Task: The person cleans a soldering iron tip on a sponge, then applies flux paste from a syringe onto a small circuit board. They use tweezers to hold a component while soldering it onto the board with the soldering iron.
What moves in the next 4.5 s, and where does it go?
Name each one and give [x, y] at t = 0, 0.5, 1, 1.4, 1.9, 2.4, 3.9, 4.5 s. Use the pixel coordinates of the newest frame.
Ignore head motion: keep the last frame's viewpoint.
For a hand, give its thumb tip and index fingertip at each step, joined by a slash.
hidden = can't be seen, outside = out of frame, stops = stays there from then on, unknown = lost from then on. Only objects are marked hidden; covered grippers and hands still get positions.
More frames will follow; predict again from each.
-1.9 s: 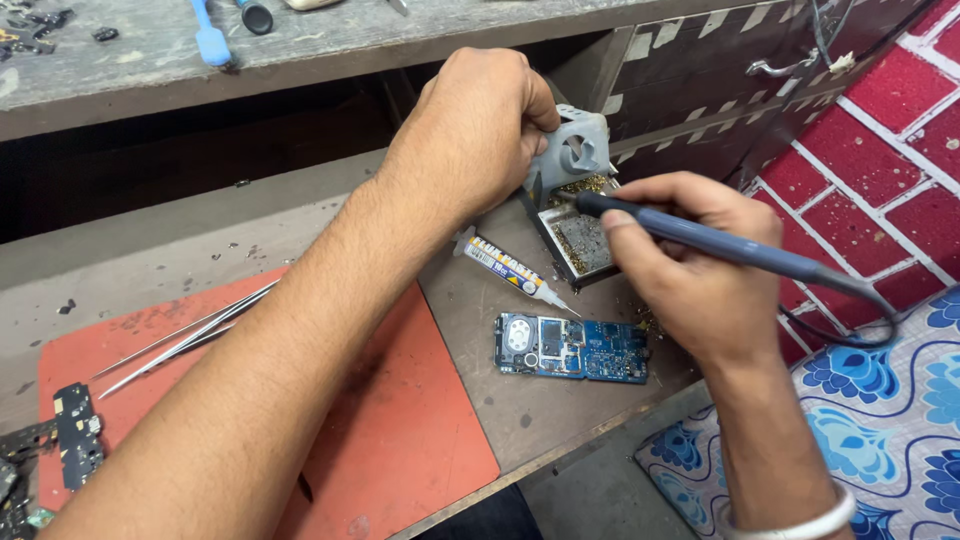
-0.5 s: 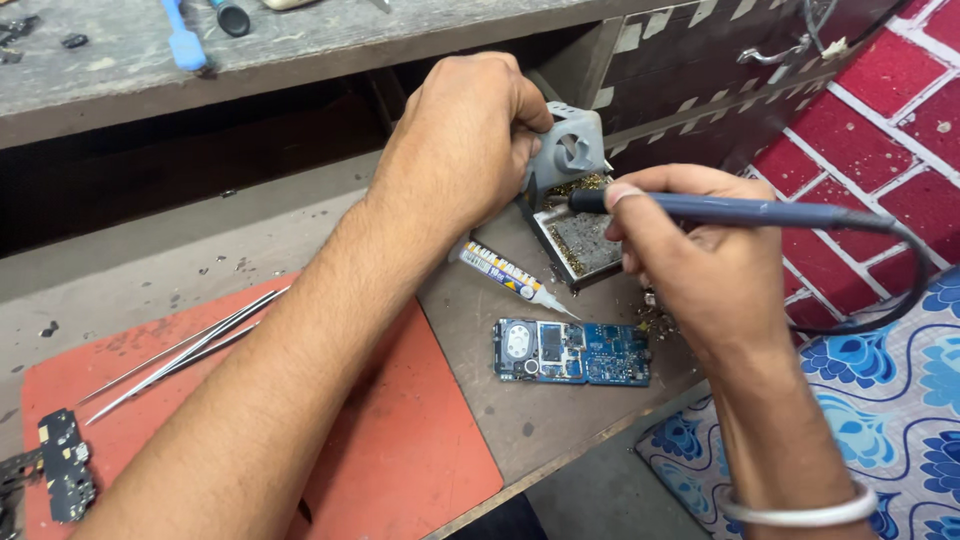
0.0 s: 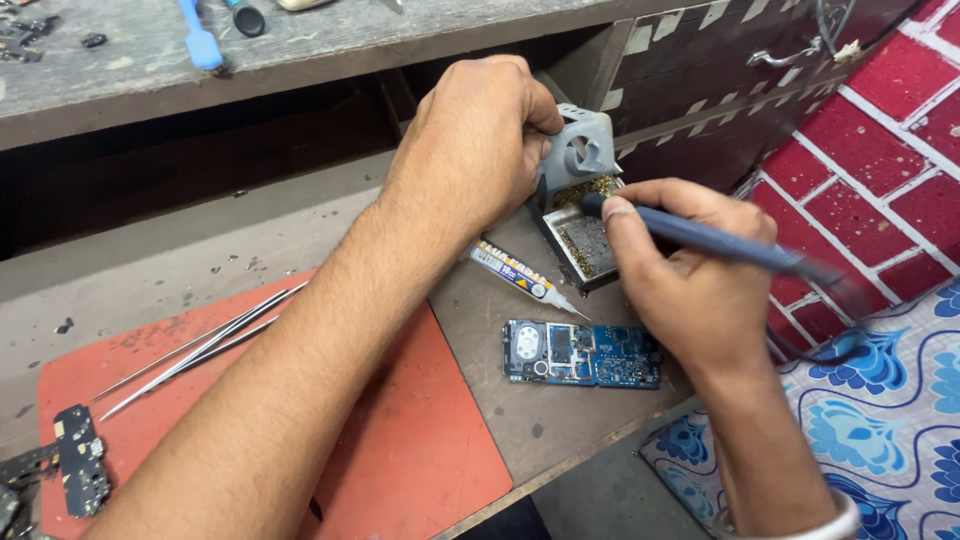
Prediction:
blue-handled soldering iron: [696, 235] [721, 223] [682, 230] [716, 209] [693, 216] [764, 237] [684, 283] [679, 215]
left hand: [538, 141]/[551, 125] [536, 140]/[550, 122] [524, 138]/[545, 119] [531, 135]/[546, 121] [528, 134]/[545, 120] [537, 138]/[551, 122] [199, 126]/[224, 70] [382, 116]/[409, 87]
right hand: [617, 197]/[620, 191] [636, 186]/[625, 186] [600, 194]/[603, 189] [631, 187]/[618, 187] [610, 193]/[604, 191] [701, 199]/[674, 203] [636, 250]/[616, 225] [640, 170]/[618, 150]

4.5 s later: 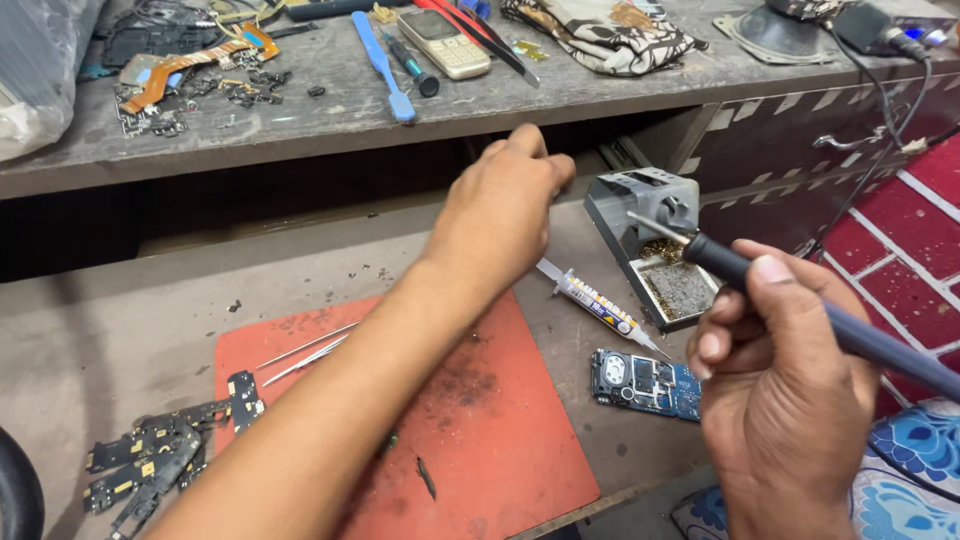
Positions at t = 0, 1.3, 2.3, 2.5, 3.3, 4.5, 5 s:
blue-handled soldering iron: [810, 309] [726, 382] [720, 384] stops
left hand: [541, 192]/[566, 173] [509, 366]/[487, 279] [504, 367]/[476, 272] [506, 363]/[476, 276] [503, 369]/[473, 276] stops
right hand: [779, 269]/[755, 249] [686, 361]/[662, 362] [681, 362]/[654, 366] stops

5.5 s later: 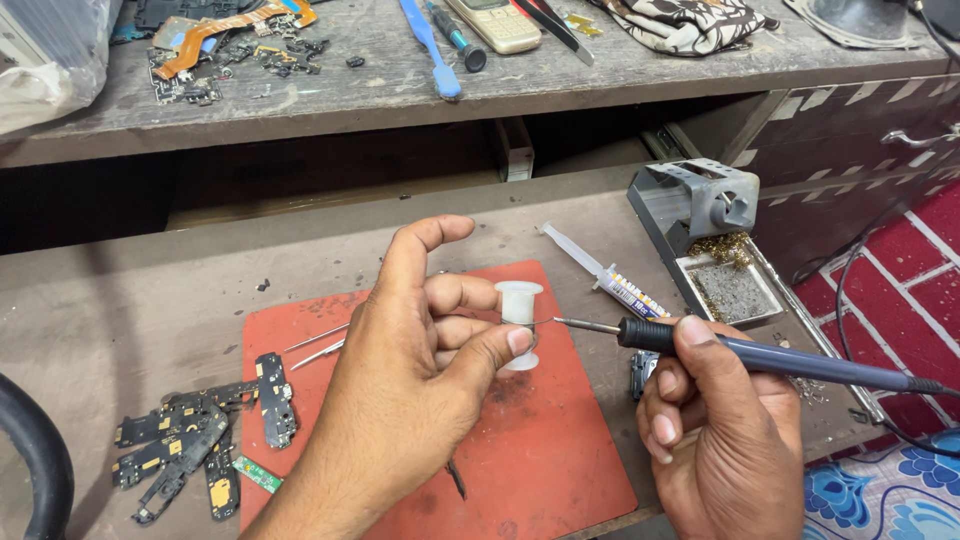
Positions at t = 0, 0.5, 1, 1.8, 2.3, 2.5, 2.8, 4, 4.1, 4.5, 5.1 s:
blue-handled soldering iron: [746, 354] [745, 354] [745, 354] [744, 354] [744, 354] [744, 353] [743, 354] [908, 358] [940, 356] [882, 301] [816, 294]
white solder wire spool: [518, 316] [517, 317] [518, 316] [518, 316] [519, 316] [519, 319] [518, 316] [522, 226] stops
left hand: [512, 335]/[473, 234] [513, 334]/[471, 232] [511, 335]/[469, 230] [512, 335]/[469, 231] [511, 335]/[469, 232] [511, 337]/[469, 232] [511, 335]/[469, 230] [532, 244]/[528, 173] [544, 243]/[533, 158] [690, 195]/[683, 167] [692, 199]/[687, 178]
right hand: [702, 330]/[674, 337] [701, 330]/[675, 337] [700, 330]/[676, 336] [698, 331]/[672, 335] [698, 329]/[674, 335] [697, 330]/[676, 336] [698, 333]/[673, 336] [874, 323]/[848, 299] [901, 320]/[885, 289] [785, 261]/[790, 246] [746, 251]/[754, 230]

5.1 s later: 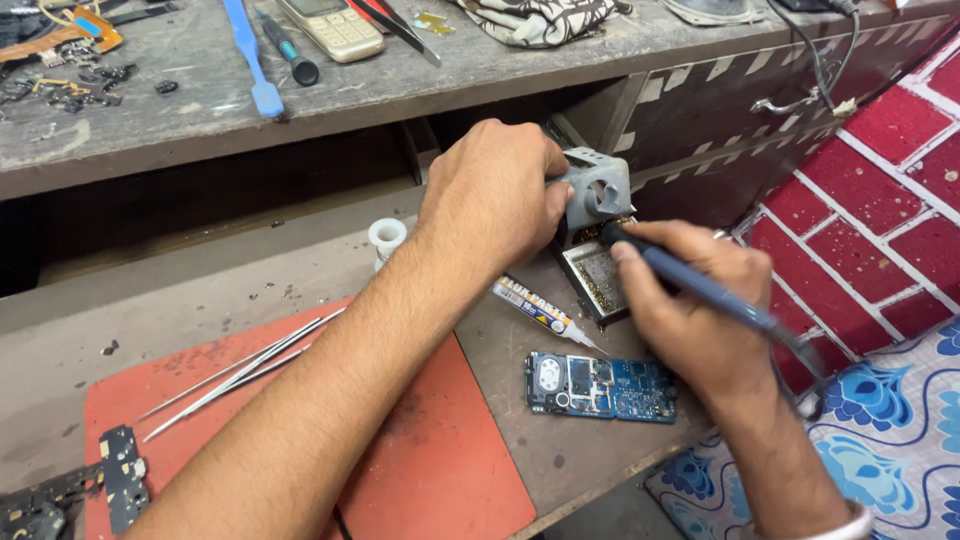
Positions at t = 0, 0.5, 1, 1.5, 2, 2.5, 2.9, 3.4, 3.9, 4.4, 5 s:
blue-handled soldering iron: [693, 280] [720, 273] [726, 264] [708, 269] [722, 266] [760, 274] [814, 323] [695, 326] [556, 317] [524, 334] [558, 323]
metal tweezers: [247, 378] [247, 378] [247, 378] [247, 378] [247, 378] [247, 378] [247, 378] [247, 378] [247, 378] [363, 335] [356, 292]
left hand: [569, 195]/[563, 173] [566, 196]/[562, 172] [569, 196]/[565, 175] [569, 191]/[564, 173] [566, 195]/[564, 174] [564, 192]/[561, 175] [569, 189]/[562, 174] [407, 189]/[416, 181] [295, 316]/[300, 295] [250, 378]/[255, 369] [249, 369]/[267, 327]
right hand: [624, 244]/[630, 221] [629, 243]/[626, 224] [647, 244]/[634, 235] [636, 246]/[641, 232] [647, 241]/[639, 224] [699, 252]/[683, 249] [809, 291]/[766, 310] [686, 290]/[639, 278] [497, 302]/[482, 281] [470, 327]/[452, 306] [543, 304]/[500, 292]

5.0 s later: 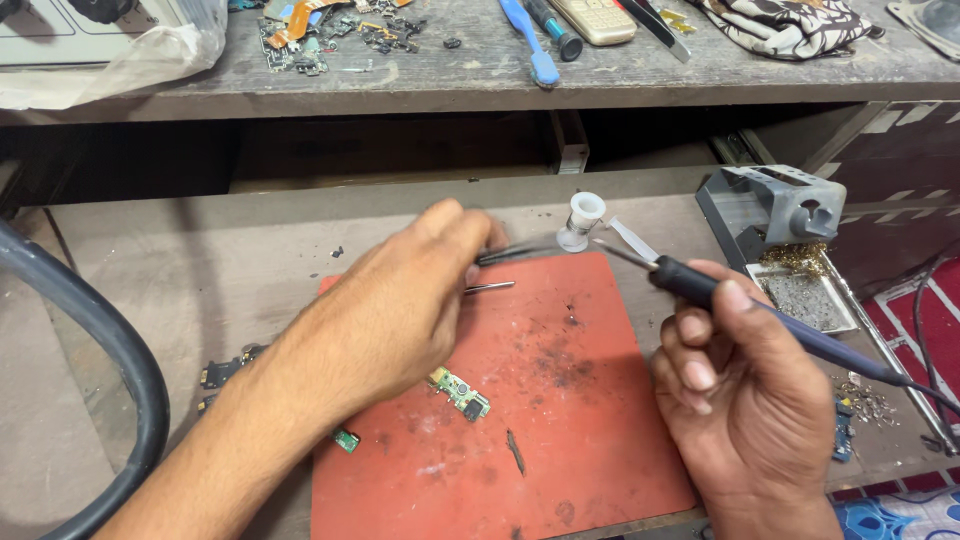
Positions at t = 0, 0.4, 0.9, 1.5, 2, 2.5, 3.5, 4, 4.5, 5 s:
blue-handled soldering iron: [758, 314] [775, 314] [788, 312] [808, 305] [839, 303] [880, 308] outside [954, 306] [859, 315] [781, 339]
flux paste syringe: [641, 247] [641, 247] [641, 247] [641, 247] [641, 247] [641, 247] [641, 251] [580, 245] [526, 230] [516, 234]
metal tweezers: [495, 253] [466, 354] [499, 338] [539, 293] [579, 257] [611, 288] [592, 290] stops
small green circuit board: [458, 393] [458, 393] [505, 341] [548, 303] [536, 313] stops
left hand: [464, 285]/[483, 253] [434, 392]/[443, 367] [468, 355]/[479, 337] [515, 309]/[535, 285] [565, 274]/[576, 247] [586, 269]/[616, 255] [606, 237]/[605, 225] [598, 257]/[624, 183] [559, 274]/[516, 80] [531, 267]/[472, 98]
right hand: [744, 293]/[698, 273] [786, 295]/[731, 271] [799, 293]/[745, 269] [827, 295]/[773, 270] [867, 287]/[813, 264] [907, 291]/[843, 264] outside outside/[926, 303] [834, 294]/[786, 259] [690, 306]/[674, 280]

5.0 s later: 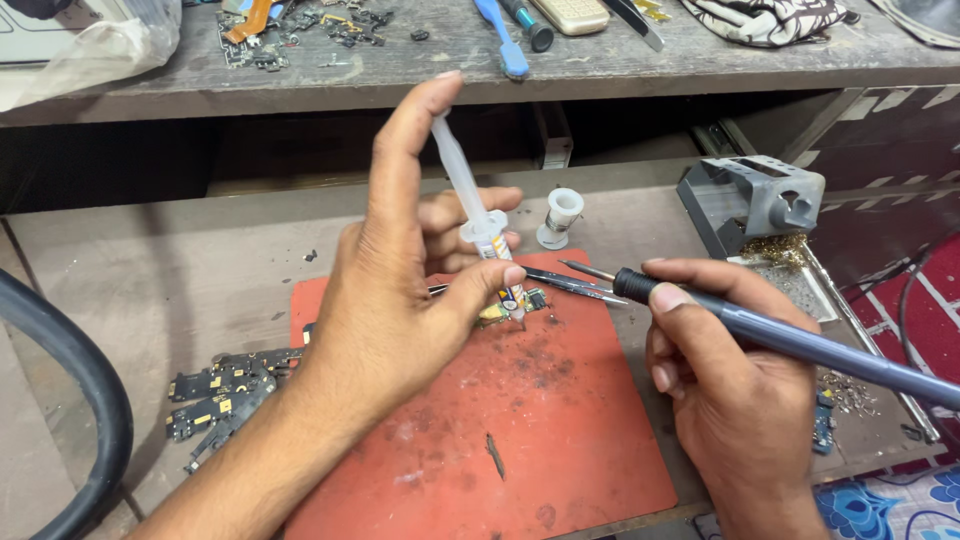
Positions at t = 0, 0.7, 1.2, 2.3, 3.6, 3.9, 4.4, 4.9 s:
blue-handled soldering iron: [758, 327] [718, 364] [712, 364] [707, 361] [707, 359] [712, 356] stops
flux paste syringe: [485, 228] [444, 196] [452, 200] [453, 211] [435, 192] [438, 195] [441, 201] [453, 205]
left hand: [503, 262]/[433, 87] [471, 219]/[363, 45] [476, 219]/[378, 71] [482, 223]/[391, 80] [455, 207]/[350, 60] [461, 204]/[354, 63] [465, 208]/[354, 59] [476, 217]/[369, 61]
right hand: [666, 297]/[650, 271] [607, 331]/[602, 321] [601, 333]/[596, 330] [599, 335]/[595, 328] [600, 335]/[595, 326] [609, 328]/[605, 319] stops

